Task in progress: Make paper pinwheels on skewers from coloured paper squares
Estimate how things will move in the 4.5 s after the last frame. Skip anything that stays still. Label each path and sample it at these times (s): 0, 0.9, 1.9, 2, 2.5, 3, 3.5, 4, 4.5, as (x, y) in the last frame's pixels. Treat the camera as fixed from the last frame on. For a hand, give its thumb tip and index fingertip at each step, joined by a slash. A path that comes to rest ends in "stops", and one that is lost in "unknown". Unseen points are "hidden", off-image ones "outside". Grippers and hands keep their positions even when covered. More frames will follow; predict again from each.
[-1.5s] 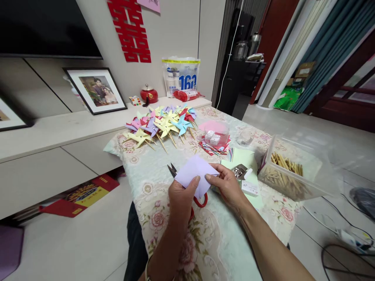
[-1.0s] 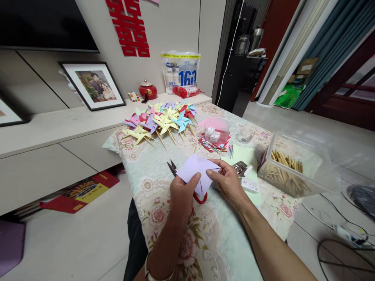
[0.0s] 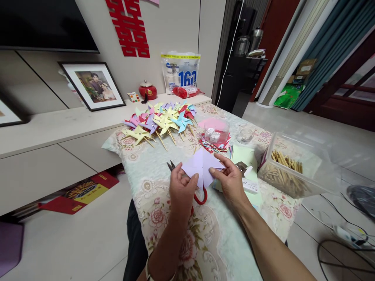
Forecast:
purple paper square: (203, 167) (197, 172) (208, 196) (211, 197) (223, 190) (220, 193) (215, 190) (211, 187) (207, 184)
left hand: (198, 173)/(184, 164) (199, 173)/(197, 167) (200, 192)/(188, 174) (197, 192)/(194, 179) (205, 225)/(217, 212) (202, 215)/(206, 205) (222, 193)/(219, 183) (217, 188)/(212, 182) (213, 185)/(209, 179)
right hand: (209, 169)/(214, 155) (207, 175)/(201, 161) (212, 193)/(218, 171) (215, 194)/(220, 172) (227, 189)/(235, 170) (226, 191)/(228, 172) (222, 189)/(229, 170) (220, 191)/(229, 171) (217, 194)/(218, 181)

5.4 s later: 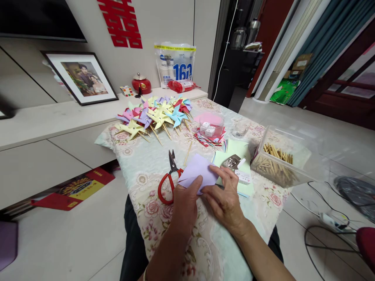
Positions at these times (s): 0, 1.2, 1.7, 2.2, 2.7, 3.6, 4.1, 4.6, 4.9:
purple paper square: (198, 173) (204, 182) (199, 178) stops
left hand: (205, 176)/(202, 171) (208, 180)/(207, 177) (205, 178)/(202, 173) (204, 179)/(202, 175) (204, 178)/(201, 173) (206, 179)/(204, 175) (206, 180)/(203, 177) (209, 181)/(208, 180) (208, 181)/(207, 179)
right hand: (210, 190)/(203, 192) (213, 186)/(211, 186) (213, 188)/(203, 187) (210, 190)/(205, 193) (211, 189)/(206, 188) (212, 187)/(210, 192) stops

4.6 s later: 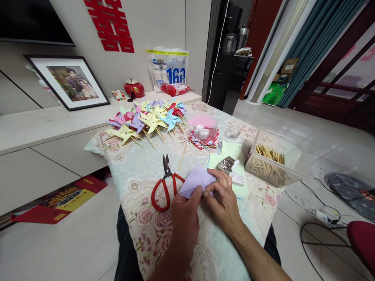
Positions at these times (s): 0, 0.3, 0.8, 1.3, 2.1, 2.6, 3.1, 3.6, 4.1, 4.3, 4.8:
purple paper square: (197, 182) (196, 182) (200, 192) (202, 196) (206, 192) (195, 188) (191, 186) (191, 185) (194, 186) (195, 187) (197, 188)
left hand: (203, 186)/(202, 184) (202, 185)/(201, 183) (202, 192)/(198, 185) (200, 196)/(197, 189) (208, 193)/(206, 189) (198, 185)/(197, 181) (195, 183)/(194, 181) (198, 186)/(195, 186) (200, 189)/(195, 194) (201, 190)/(196, 193) (203, 192)/(201, 189)
right hand: (207, 191)/(206, 196) (206, 191)/(205, 195) (213, 184)/(215, 166) (204, 194)/(208, 170) (205, 191)/(212, 167) (210, 186)/(215, 169) (204, 196)/(193, 197) (199, 200)/(195, 201) (201, 197)/(202, 201) (200, 196)/(203, 201) (201, 198)/(205, 202)

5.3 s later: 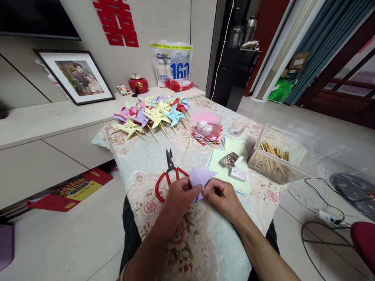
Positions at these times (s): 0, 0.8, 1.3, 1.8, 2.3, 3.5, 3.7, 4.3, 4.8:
purple paper square: (201, 181) (201, 186) (203, 196) (203, 195) (208, 187) (191, 181) (192, 182) (196, 187) (197, 187)
left hand: (205, 187)/(205, 183) (202, 188)/(199, 190) (200, 197)/(196, 200) (200, 195)/(198, 196) (201, 178)/(204, 185) (197, 179)/(196, 176) (197, 181)/(197, 179) (202, 188)/(201, 185) (203, 189)/(202, 185)

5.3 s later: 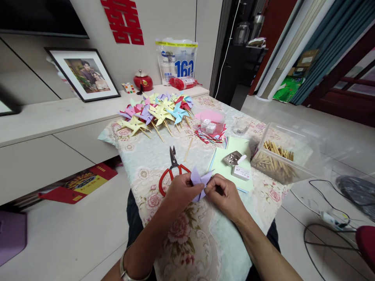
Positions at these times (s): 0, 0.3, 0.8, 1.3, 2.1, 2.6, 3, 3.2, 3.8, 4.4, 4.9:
purple paper square: (200, 183) (200, 183) (200, 183) (198, 190) (205, 187) (208, 182) (208, 182) (206, 183) (194, 180) (194, 181) (198, 184)
left hand: (206, 186)/(204, 183) (205, 186)/(203, 186) (204, 187)/(204, 185) (199, 197)/(197, 198) (204, 194)/(202, 193) (208, 184)/(208, 180) (212, 183)/(211, 180) (209, 182)/(208, 180) (198, 178)/(198, 174) (201, 181)/(202, 177) (206, 184)/(205, 183)
right hand: (207, 190)/(210, 194) (207, 189)/(208, 195) (206, 188)/(208, 194) (211, 190)/(209, 166) (206, 194)/(205, 168) (212, 184)/(213, 165) (212, 183)/(213, 167) (213, 182)/(214, 167) (207, 187)/(204, 178) (203, 194)/(200, 194) (207, 190)/(209, 194)

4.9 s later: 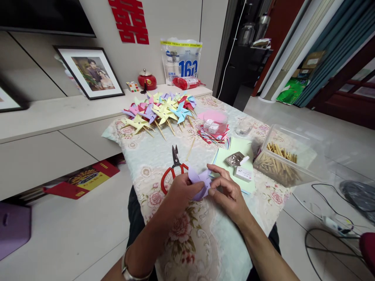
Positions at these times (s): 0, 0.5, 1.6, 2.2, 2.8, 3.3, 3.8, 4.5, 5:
purple paper square: (200, 183) (200, 185) (201, 184) (213, 153) (211, 156) (209, 155) (209, 155) (209, 155) (202, 153)
left hand: (208, 184)/(207, 183) (210, 186)/(207, 185) (206, 186)/(205, 187) (216, 151)/(213, 148) (213, 154)/(213, 151) (212, 154)/(211, 152) (212, 154)/(209, 152) (213, 154)/(209, 152) (205, 152)/(202, 150)
right hand: (209, 190)/(211, 194) (209, 190)/(211, 193) (208, 190)/(209, 192) (240, 162)/(236, 163) (235, 161)/(235, 162) (234, 160)/(233, 161) (238, 158)/(233, 160) (237, 158)/(233, 161) (225, 194)/(218, 196)

